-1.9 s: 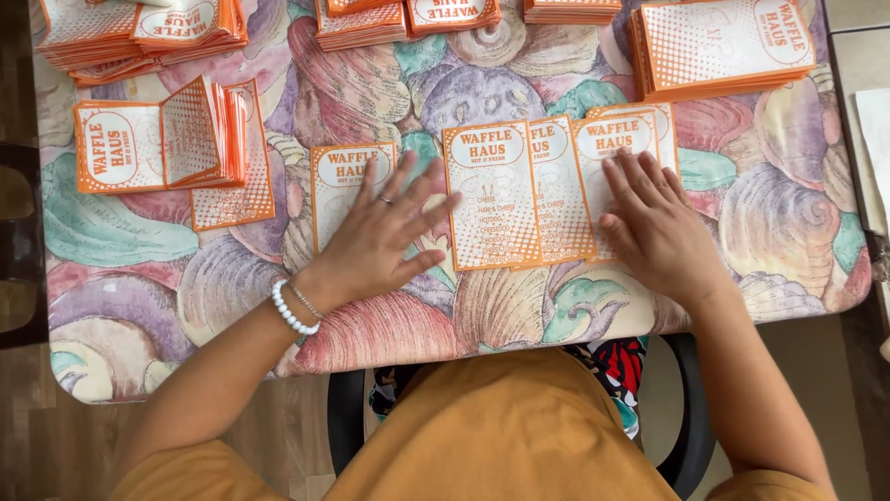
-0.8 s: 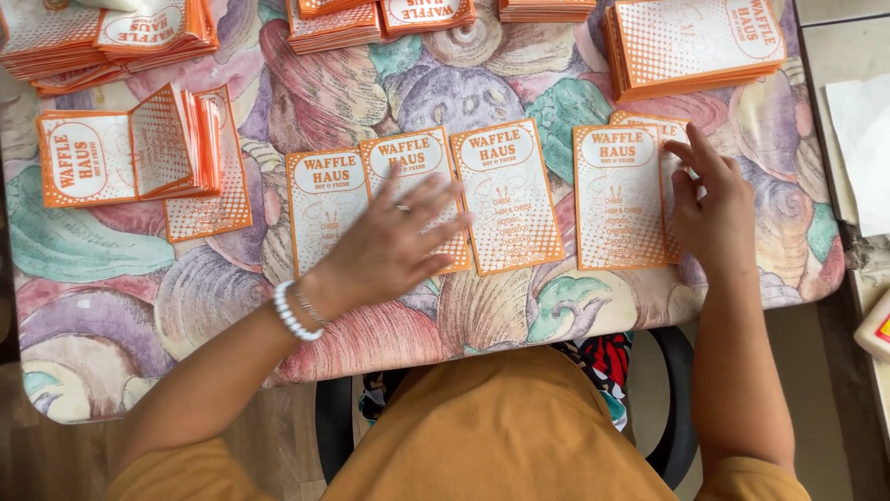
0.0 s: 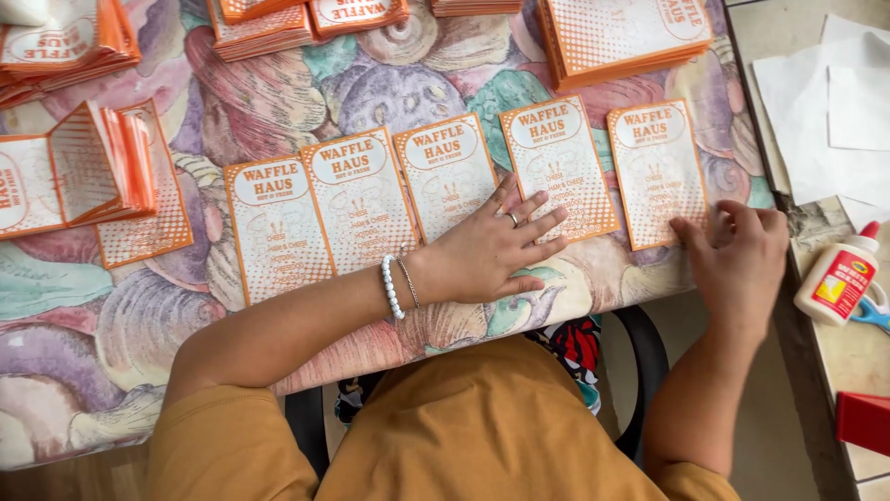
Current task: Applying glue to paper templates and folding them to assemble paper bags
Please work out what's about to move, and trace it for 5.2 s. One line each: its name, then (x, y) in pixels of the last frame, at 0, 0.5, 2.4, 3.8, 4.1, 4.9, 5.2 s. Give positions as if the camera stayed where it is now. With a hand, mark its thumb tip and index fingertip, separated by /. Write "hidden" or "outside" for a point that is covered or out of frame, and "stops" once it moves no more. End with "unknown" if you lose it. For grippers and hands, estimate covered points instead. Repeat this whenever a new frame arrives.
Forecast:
orange and white Waffle Haus paper bag template: (658, 174) (683, 187) (668, 208) stops
white glue bottle with red nozzle: (839, 280) (839, 280) outside (715, 298) (699, 305) (744, 299) (770, 298)
left hand: (545, 286)/(567, 243) (631, 239)/(686, 207) (578, 313)/(603, 275) (582, 320)/(605, 278) (577, 320)/(604, 278) (577, 322)/(600, 276) (577, 322)/(597, 280)
right hand: (684, 219)/(722, 206) (667, 238)/(696, 228) (882, 334)/(880, 370) (692, 287)/(748, 316) (682, 293)/(739, 326) (728, 283)/(767, 301) (757, 279)/(809, 294)

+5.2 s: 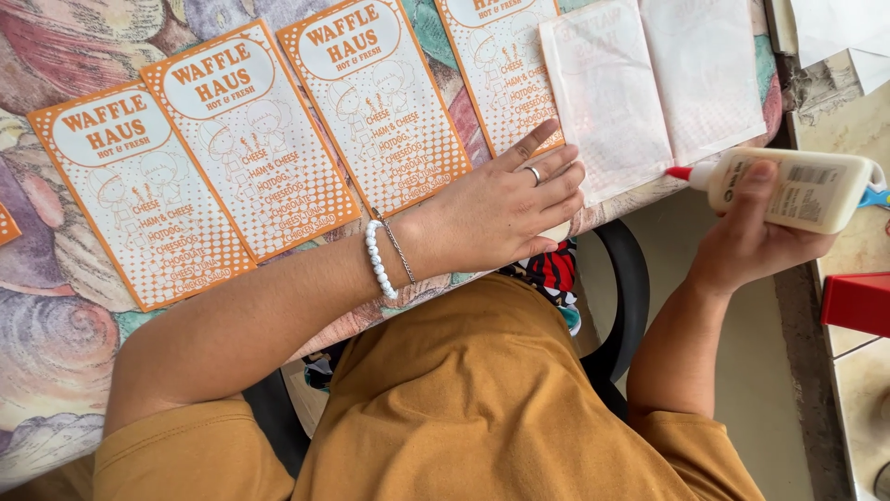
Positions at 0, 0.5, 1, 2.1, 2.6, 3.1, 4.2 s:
orange and white Waffle Haus paper bag template: (654, 88) (660, 92) (674, 87) (586, 105) (580, 97) (575, 94) (582, 100)
white glue bottle with red nozzle: (782, 189) (837, 193) (837, 210) (666, 228) (649, 239) (655, 238) (746, 200)
left hand: (555, 250)/(575, 195) (568, 233)/(586, 189) (600, 146)/(625, 104) (557, 206)/(576, 162) (553, 211)/(577, 154) stops
right hand: (764, 167)/(828, 178) (864, 184)/(829, 185) (873, 202)/(844, 190) (624, 219)/(666, 208) (608, 220)/(647, 212) (627, 222)/(712, 249) (730, 175)/(779, 191)

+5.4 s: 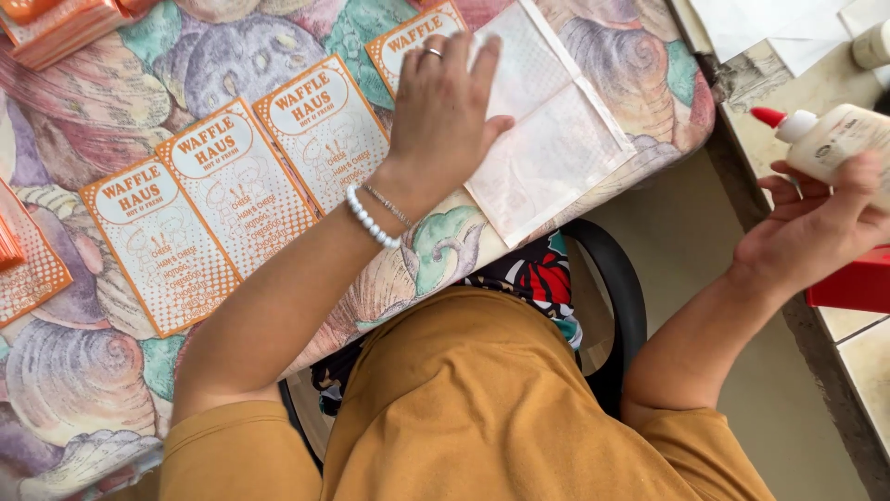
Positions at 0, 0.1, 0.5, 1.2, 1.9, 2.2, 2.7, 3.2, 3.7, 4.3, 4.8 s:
orange and white Waffle Haus paper bag template: (528, 122) (528, 118) (521, 128) (538, 151) (579, 190) (553, 211) (525, 249) (508, 258) (480, 275) (455, 290) (435, 286)
white glue bottle with red nozzle: (845, 153) (851, 150) (809, 137) (799, 141) stops
left hand: (511, 131)/(493, 57) (503, 124)/(478, 35) (486, 124)/(506, 20) (478, 122)/(488, 21) (550, 206)/(564, 172) (513, 226)/(468, 144) (486, 243)/(480, 214) (452, 234)/(451, 226) (413, 261)/(420, 252) (403, 264)/(408, 256) (415, 256)/(414, 254)
right hand: (858, 164)/(867, 155) (837, 158)/(880, 155) (799, 136)/(854, 135) (683, 196)/(734, 164) (617, 198)/(712, 164) (595, 208)/(720, 134) (593, 202)/(751, 122) (570, 214)/(745, 139) (557, 236)/(717, 159) (533, 249)/(635, 168) (455, 235)/(479, 235)

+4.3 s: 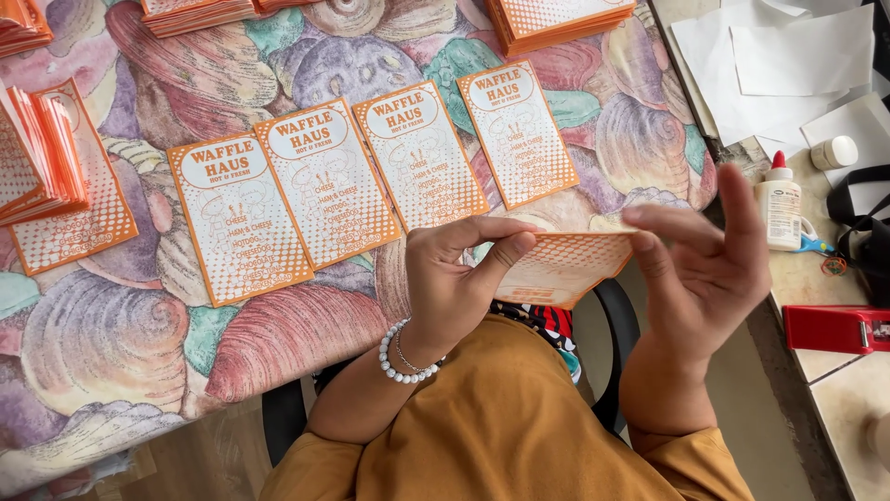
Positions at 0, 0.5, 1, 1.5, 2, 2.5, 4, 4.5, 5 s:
orange and white Waffle Haus paper bag template: (567, 264) (545, 261) (525, 226) (553, 235) (569, 227) (572, 234) (592, 236) stops
left hand: (532, 234)/(534, 230) (538, 231)/(532, 231) (445, 194)/(451, 193) (512, 204)/(506, 194) (501, 202)/(493, 196) (503, 208)/(494, 203) (567, 288)/(563, 223) stops
right hand: (633, 238)/(736, 176) (570, 219)/(585, 224) (569, 231)/(619, 150) (614, 245)/(650, 137) (654, 206)/(714, 164) (668, 211)/(718, 170) (637, 209)/(616, 184) (661, 204)/(648, 177) (642, 205)/(628, 182)

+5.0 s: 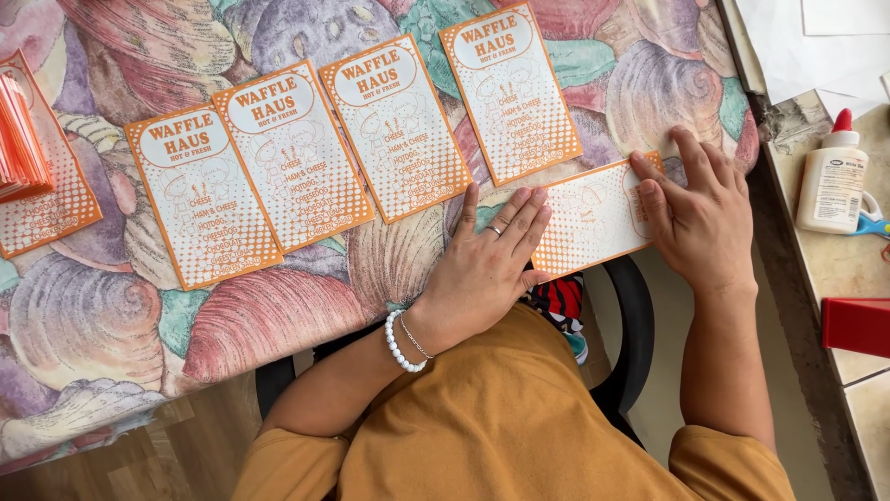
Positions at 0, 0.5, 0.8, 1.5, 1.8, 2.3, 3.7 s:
orange and white Waffle Haus paper bag template: (591, 218) (591, 217) (590, 217) (592, 219) (587, 221) (600, 216) (661, 112)
orange and white Waffle Haus paper bag template: (510, 93) (510, 93) (510, 93) (510, 93) (510, 93) (510, 93) (552, 155)
left hand: (552, 277)/(550, 206) (552, 277)/(550, 206) (552, 279)/(550, 206) (551, 281)/(550, 206) (552, 282)/(550, 208) (572, 287)/(554, 216) (532, 223)/(516, 216)
right hand: (648, 185)/(636, 156) (646, 186)/(636, 154) (652, 186)/(644, 155) (653, 182)/(646, 153) (592, 216)/(582, 173) (678, 245)/(734, 204) (600, 196)/(657, 144)

